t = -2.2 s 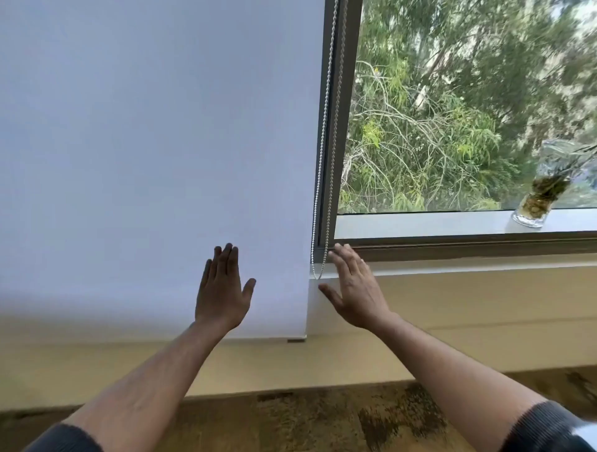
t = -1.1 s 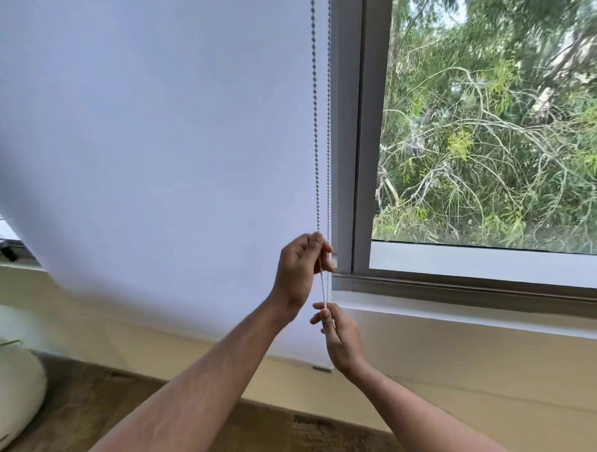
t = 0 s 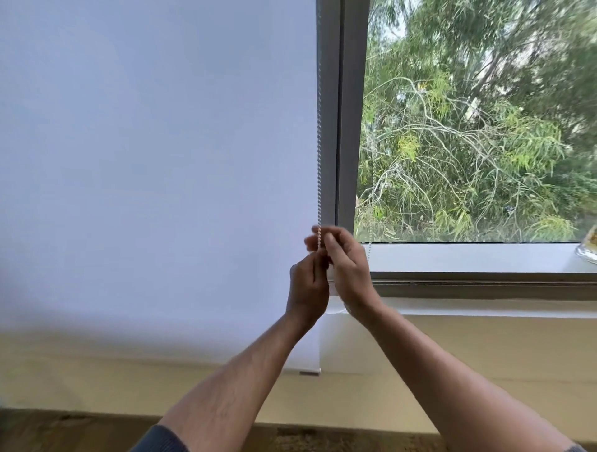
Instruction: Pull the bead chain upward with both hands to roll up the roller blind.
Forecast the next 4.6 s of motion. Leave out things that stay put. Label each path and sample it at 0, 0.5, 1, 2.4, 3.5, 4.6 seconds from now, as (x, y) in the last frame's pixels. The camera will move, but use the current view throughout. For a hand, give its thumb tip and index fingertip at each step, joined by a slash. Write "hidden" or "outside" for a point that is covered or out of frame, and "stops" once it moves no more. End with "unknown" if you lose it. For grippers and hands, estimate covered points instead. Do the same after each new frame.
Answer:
white bead chain: (319, 168) (320, 162) (325, 145) (331, 139) (329, 127) (342, 110)
white roller blind: (159, 182) (161, 178) (147, 164) (133, 130) (125, 105) (94, 63)
left hand: (320, 254)/(335, 267) (326, 278)/(329, 296) (318, 174)/(337, 184) (306, 219)/(323, 241) (315, 192)/(321, 225) (313, 44)/(318, 87)
right hand: (327, 237)/(314, 231) (323, 224)/(314, 229) (322, 253)/(314, 258) (317, 190)/(307, 195) (335, 148)/(313, 149) (314, 186)/(304, 195)

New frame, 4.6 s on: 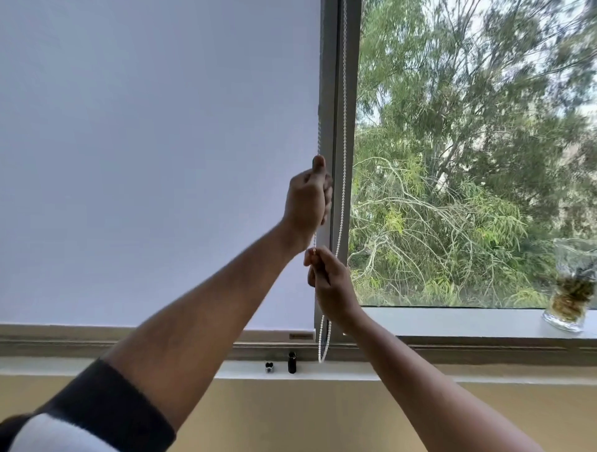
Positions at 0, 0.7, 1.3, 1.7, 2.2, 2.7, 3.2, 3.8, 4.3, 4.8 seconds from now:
white bead chain: (336, 196) (325, 196) (329, 202) (335, 188) (319, 199) (324, 191) (316, 198) (322, 191) (331, 198) (321, 190)
white roller blind: (159, 166) (166, 150) (162, 141) (169, 134) (172, 128) (170, 119) (167, 103) (165, 86) (155, 72) (149, 55)
left hand: (319, 160)/(323, 189) (328, 266)/(327, 296) (323, 266)/(327, 245) (337, 184)/(335, 212) (314, 230)/(318, 258) (320, 261)/(322, 279) (309, 207)/(330, 222) (319, 197)/(326, 230) (328, 227)/(331, 255) (319, 259)/(323, 261)
right hand: (315, 257)/(307, 264) (325, 205)/(307, 209) (325, 253)/(319, 261) (321, 279)/(318, 291) (343, 292)/(322, 271) (319, 206)/(311, 210) (315, 257)/(309, 266) (325, 246)/(313, 268) (326, 171)/(307, 173) (313, 210)/(305, 219)

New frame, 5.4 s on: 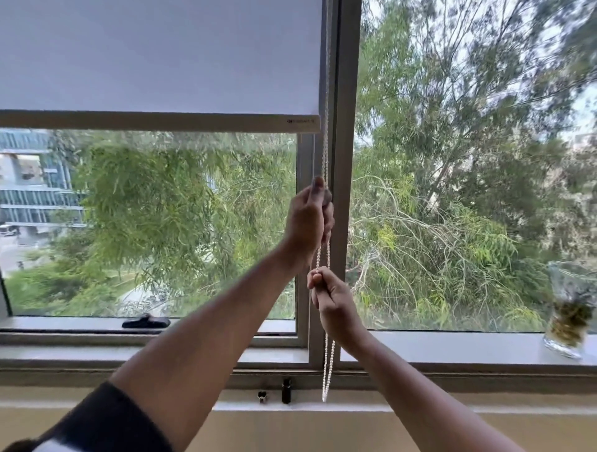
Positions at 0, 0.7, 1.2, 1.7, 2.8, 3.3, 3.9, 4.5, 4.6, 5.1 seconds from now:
white bead chain: (325, 210) (330, 212) (324, 188) (321, 176) (319, 120) (335, 116) (330, 96) (308, 90) (309, 90) (325, 79)
white roller blind: (160, 65) (169, 40) (154, 6) outside outside outside outside outside outside outside
left hand: (320, 180)/(326, 207) (327, 229)/(326, 250) (300, 163)/(320, 183) (319, 133)/(319, 166) (287, 98)/(315, 132) (314, 43)/(315, 77) (334, 126)/(338, 154) (294, 35)/(318, 55) (298, 27)/(323, 35) (316, 37)/(312, 65)
right hand: (315, 279)/(311, 291) (331, 163)/(312, 163) (313, 203)/(304, 210) (321, 221)/(311, 232) (312, 133)/(300, 135) (323, 167)/(315, 177) (333, 44)/(313, 24) (308, 100)/(292, 96) (304, 116)/(292, 121) (313, 143)/(304, 147)

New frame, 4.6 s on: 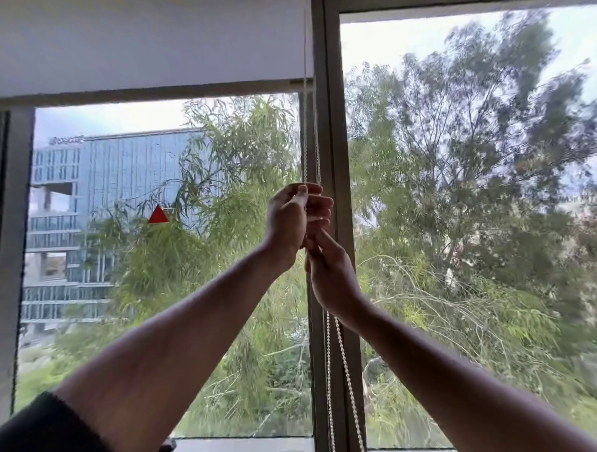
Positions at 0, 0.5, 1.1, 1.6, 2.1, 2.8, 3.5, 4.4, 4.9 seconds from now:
white bead chain: (312, 228) (324, 219) (326, 217) (308, 188) (323, 176) (327, 165) (316, 155) (311, 210) (310, 319)
white roller blind: (156, 49) (146, 19) outside outside outside outside outside outside hidden
left hand: (302, 189)/(320, 193) (315, 194)/(313, 215) (329, 236)/(334, 256) (302, 135)/(321, 141) (319, 157)/(328, 160) (310, 173)/(330, 187) (306, 131)/(321, 130) (306, 238)/(318, 245) (314, 324)/(323, 344)
right hand: (310, 245)/(300, 252) (319, 262)/(311, 268) (324, 173)/(308, 165) (313, 213)/(299, 208) (331, 222)/(314, 220) (322, 148)/(309, 148) (316, 206)/(303, 209) (308, 173)/(295, 170) (300, 275)/(286, 279)

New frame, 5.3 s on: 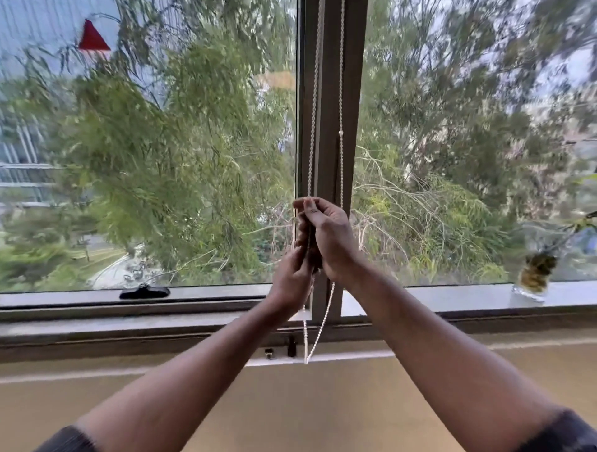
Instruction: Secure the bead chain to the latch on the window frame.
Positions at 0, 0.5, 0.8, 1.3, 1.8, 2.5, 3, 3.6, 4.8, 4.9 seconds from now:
white bead chain: (317, 191) (325, 205) (325, 217) (294, 242) (274, 241) (270, 243) (297, 237) (312, 243) (340, 244) (336, 244)
left hand: (316, 247)/(327, 260) (323, 316)/(324, 330) (322, 336)/(319, 348) (317, 340)/(313, 344) (290, 336)/(290, 334) (276, 328)/(274, 325) (286, 343)/(286, 340) (295, 350)/(294, 347) (289, 344)/(302, 348) (290, 340)/(301, 346)
right hand: (305, 202)/(292, 205) (308, 277)/(298, 283) (308, 307)/(302, 313) (319, 314)/(312, 319) (294, 354)/(299, 346) (287, 346)/(296, 351) (282, 357)/(295, 358) (290, 357)/(305, 360) (290, 344)/(293, 351) (299, 336)/(295, 346)

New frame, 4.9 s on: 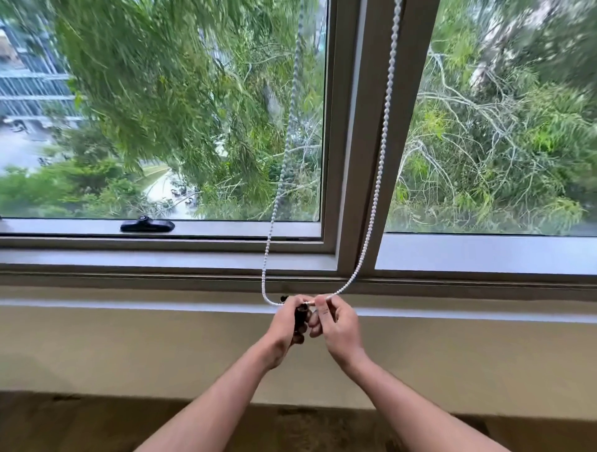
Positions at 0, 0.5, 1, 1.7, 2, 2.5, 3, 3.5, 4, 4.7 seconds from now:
white bead chain: (379, 177) (358, 174) (345, 174) (347, 171) (300, 170) (269, 169) (277, 164) (283, 167) (328, 164) (310, 173)
black oblong chain holder: (301, 318) (299, 311) (303, 304) (294, 299) (275, 305) (251, 301) (250, 297) (265, 293) (285, 298) (285, 304)
small black and silver clip: (284, 299) hidden hidden hidden hidden hidden hidden (285, 297) (291, 284) (287, 294)
left hand: (305, 302)/(320, 308) (295, 296)/(316, 300) (297, 288)/(316, 286) (289, 289)/(307, 294) (269, 297)/(284, 300) (245, 293)/(261, 294) (246, 287)/(261, 292) (263, 284)/(278, 287) (283, 285)/(294, 294) (282, 294)/(295, 292)
right hand: (318, 297)/(311, 307) (317, 295)/(312, 306) (316, 291)/(314, 297) (310, 290)/(299, 291) (301, 299)/(298, 302) (288, 308)/(270, 296) (288, 306)/(279, 301) (286, 303)/(285, 293) (300, 289)/(293, 275) (295, 296)/(286, 284)

